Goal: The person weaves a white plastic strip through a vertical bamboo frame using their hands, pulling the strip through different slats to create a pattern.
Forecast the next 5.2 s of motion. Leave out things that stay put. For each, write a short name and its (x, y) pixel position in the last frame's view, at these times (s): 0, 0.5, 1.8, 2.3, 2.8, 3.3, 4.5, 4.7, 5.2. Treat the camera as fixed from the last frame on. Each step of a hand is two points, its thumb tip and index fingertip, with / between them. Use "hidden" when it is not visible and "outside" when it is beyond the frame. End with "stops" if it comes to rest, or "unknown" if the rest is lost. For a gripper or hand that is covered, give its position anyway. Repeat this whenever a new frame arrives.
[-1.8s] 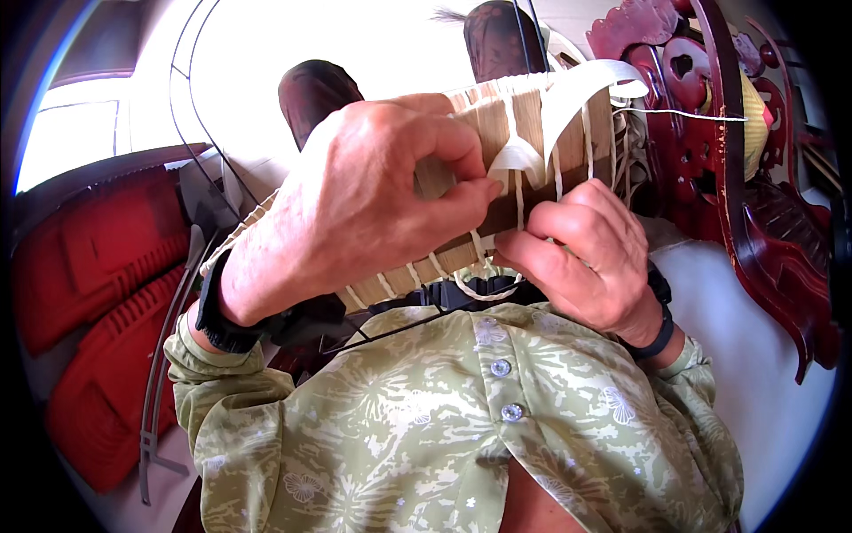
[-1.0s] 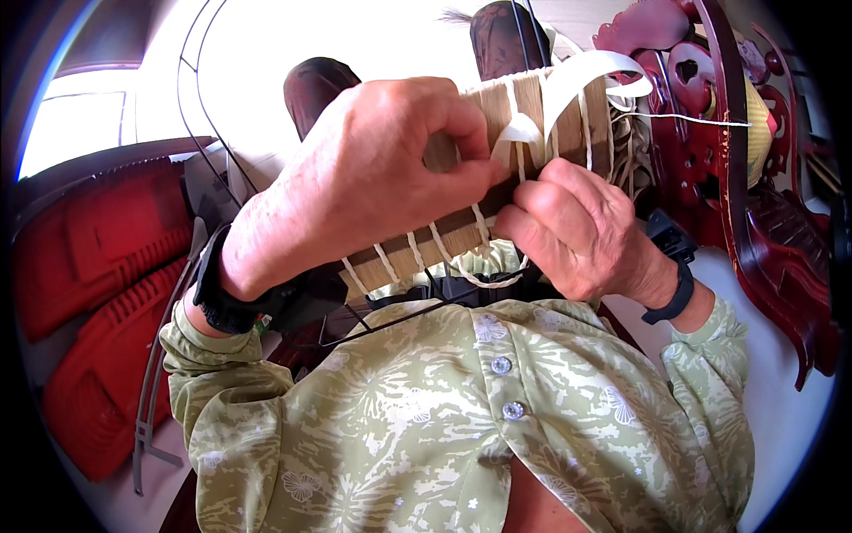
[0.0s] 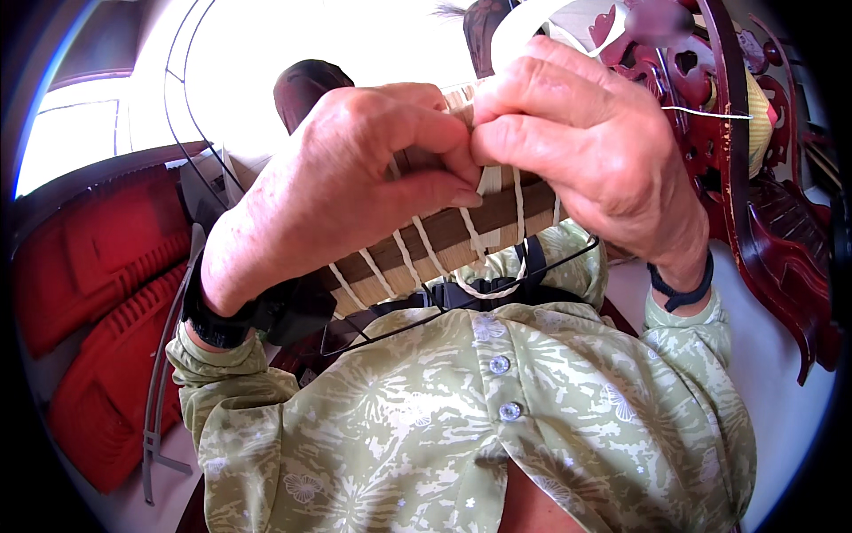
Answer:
white plastic strip: (516, 37) (537, 32) (560, 53) (574, 79) (554, 82) (587, 46) (587, 40) (592, 34) (567, 115)
left hand: (451, 199)/(458, 180) (463, 220)/(473, 192) (470, 188)/(474, 146) (462, 201)/(454, 185) (453, 203)/(445, 174) (461, 210)/(483, 155) (480, 209)/(473, 181) (472, 201)/(467, 174) (451, 199)/(450, 169)
right hand: (522, 163)/(493, 128) (515, 160)/(502, 125) (519, 167)/(515, 140) (599, 131)/(611, 101) (567, 112)/(531, 85) (565, 153)/(557, 121) (570, 188)/(560, 146) (572, 159)/(554, 118) (614, 116)/(594, 71)

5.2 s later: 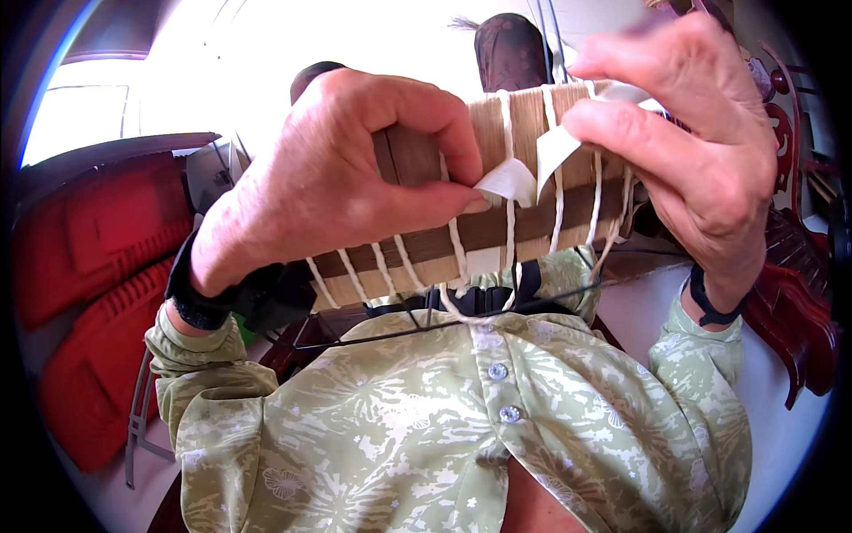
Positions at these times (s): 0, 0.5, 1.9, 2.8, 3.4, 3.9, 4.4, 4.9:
woven basket on a black wire frame: (437, 200) (467, 231) (453, 207) (453, 217) (444, 219) (442, 221) (445, 220) (437, 223)
white plastic strip: (566, 136) (584, 215) (644, 245) (551, 327) (528, 275) (525, 242) (572, 162) (569, 151)
left hand: (452, 210)/(453, 181) (518, 217)/(534, 206) (483, 217)/(504, 203) (487, 227)/(508, 215) (506, 250)/(515, 225) (471, 263)/(489, 224) (508, 239)/(495, 203) (505, 247)/(511, 208)
right hand: (611, 138)/(594, 95) (608, 207)/(614, 185) (708, 219)/(707, 193) (586, 359)/(604, 317) (588, 311)/(609, 286) (612, 259)/(617, 238) (662, 190)/(661, 153) (602, 185)/(613, 151)

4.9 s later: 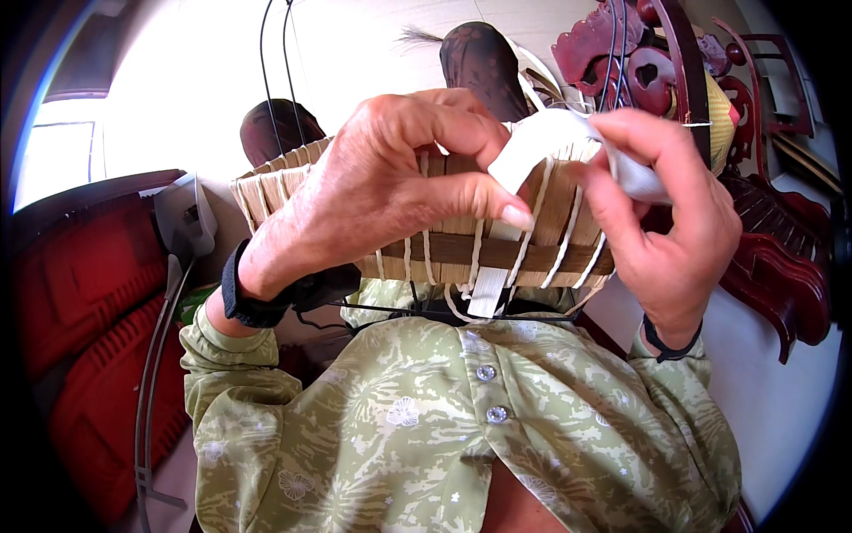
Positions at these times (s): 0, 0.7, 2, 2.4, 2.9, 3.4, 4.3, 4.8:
white plastic strip: (559, 131) (531, 154) (566, 179) (587, 75) (592, 58) (596, 76) (616, 109) (618, 101)
left hand: (509, 231)/(508, 193) (500, 194)/(503, 173) (509, 208)/(517, 188) (520, 218)/(522, 184) (517, 230)/(538, 185) (505, 233)/(500, 203) (507, 238)/(505, 214) (501, 246)/(498, 219)
right hand: (592, 159)/(601, 125) (553, 150)/(532, 116) (583, 249)/(565, 195) (573, 270)/(547, 233) (577, 247)/(583, 217) (603, 229)/(606, 202) (593, 268)/(580, 226) (597, 230)/(593, 186)

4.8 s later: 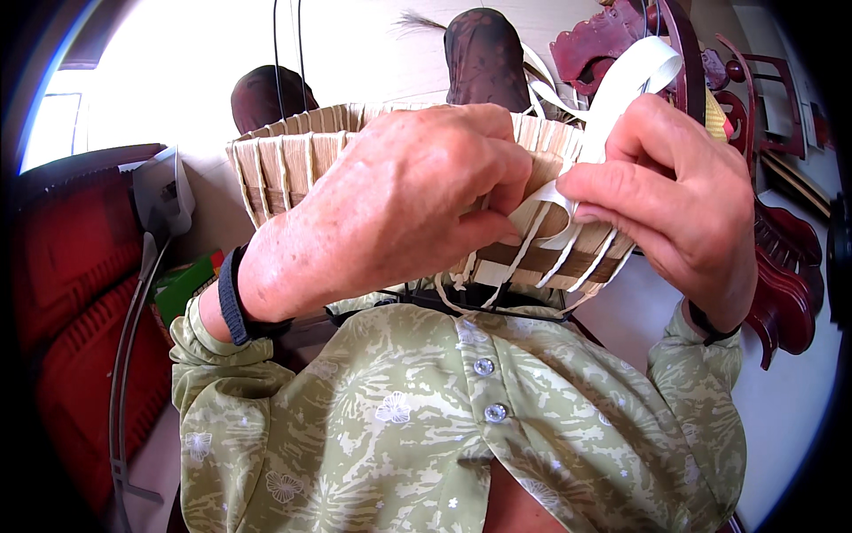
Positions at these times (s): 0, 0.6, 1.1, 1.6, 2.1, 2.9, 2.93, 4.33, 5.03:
woven basket on a black wire frame: (431, 203) (426, 201) (423, 203) (421, 201) (414, 201) (424, 222) (425, 221) (448, 195) (472, 203)
white plastic strip: (612, 96) (616, 127) (607, 101) (623, 115) (621, 104) (622, 63) (620, 64) (621, 73) (631, 98)
left hand: (488, 224)/(487, 197) (482, 220)/(481, 200) (475, 209)/(482, 191) (467, 214)/(477, 195) (471, 228)/(472, 202) (489, 177)/(499, 162) (487, 176)/(498, 163) (495, 160)/(514, 141) (522, 199)/(529, 170)
right hand: (582, 213)/(583, 171) (575, 243)/(572, 204) (565, 240)/(541, 203) (577, 235)/(564, 199) (584, 232)/(567, 197) (599, 183)/(603, 163) (595, 184)/(600, 163) (593, 216)/(566, 192) (598, 247)/(588, 225)

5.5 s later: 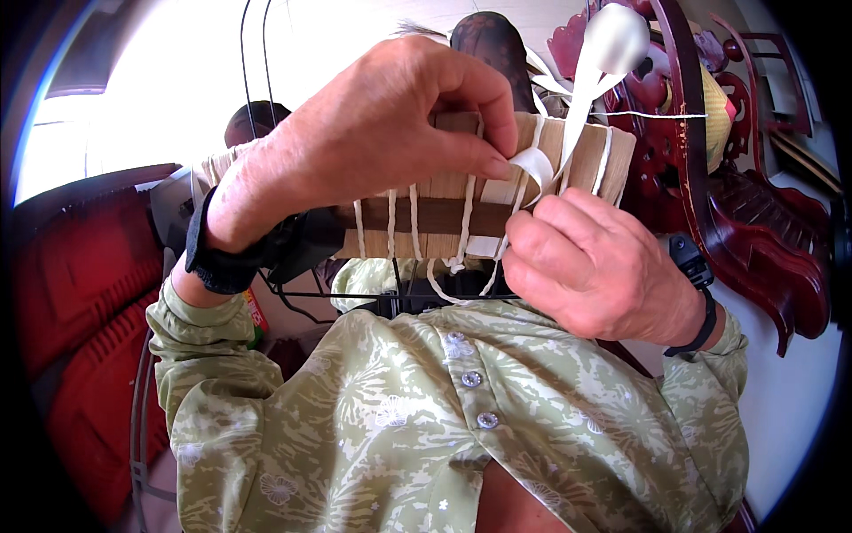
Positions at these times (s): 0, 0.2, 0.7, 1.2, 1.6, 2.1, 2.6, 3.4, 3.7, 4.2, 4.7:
white plastic strip: (583, 96) (590, 99) (596, 107) (587, 103) (590, 109) (576, 101) (547, 82) (560, 106) (562, 104) (570, 122) (546, 98)
left hand: (484, 172)/(487, 153) (477, 179)/(480, 161) (473, 185)/(486, 169) (490, 144)/(484, 120) (495, 151)/(474, 151) (495, 137)/(474, 142) (491, 135)/(472, 150) (489, 131)/(470, 142) (488, 130)/(465, 141) (489, 140)/(470, 140) (455, 199)/(460, 131)
right hand: (537, 274)/(538, 260) (533, 279)/(535, 264) (544, 285)/(532, 269) (543, 277)/(526, 261) (535, 282)/(533, 271) (543, 282)/(534, 261) (542, 286)/(538, 275) (557, 310)/(565, 301) (553, 309)/(563, 304) (560, 313)/(567, 317) (533, 284)/(562, 276)

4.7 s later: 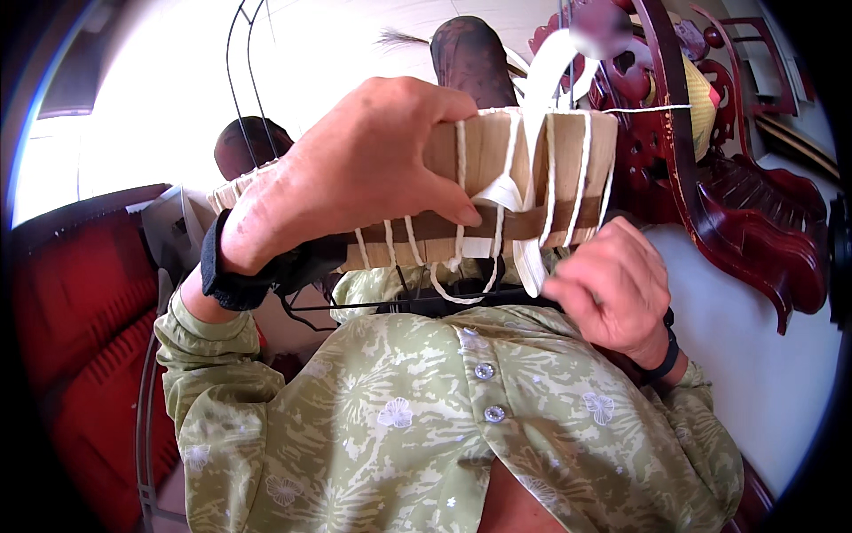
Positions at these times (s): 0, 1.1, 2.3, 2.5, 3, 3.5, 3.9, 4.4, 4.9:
woven basket on a black wire frame: (419, 195) (430, 145) (421, 160) (417, 154) (408, 154) (394, 112) (400, 124) (413, 147) (423, 144)
white plastic strip: (538, 96) (457, 25) (484, 34) (476, 26) (539, 172) (497, 146) (523, 159) (529, 173) (528, 211)
left hand: (455, 201)/(455, 133) (439, 133)/(421, 95) (425, 139)/(405, 104) (424, 135)/(404, 100) (422, 131)/(387, 105) (379, 111)/(360, 75) (394, 112)/(371, 87) (420, 144)/(389, 109) (466, 147)/(471, 53)
right hand: (537, 280)/(565, 270) (535, 152)/(558, 149) (557, 197)/(572, 191) (532, 185)/(556, 189) (588, 237)/(600, 232) (531, 173)/(541, 190) (570, 218)/(574, 214) (542, 192)/(565, 203) (505, 181)/(525, 185)

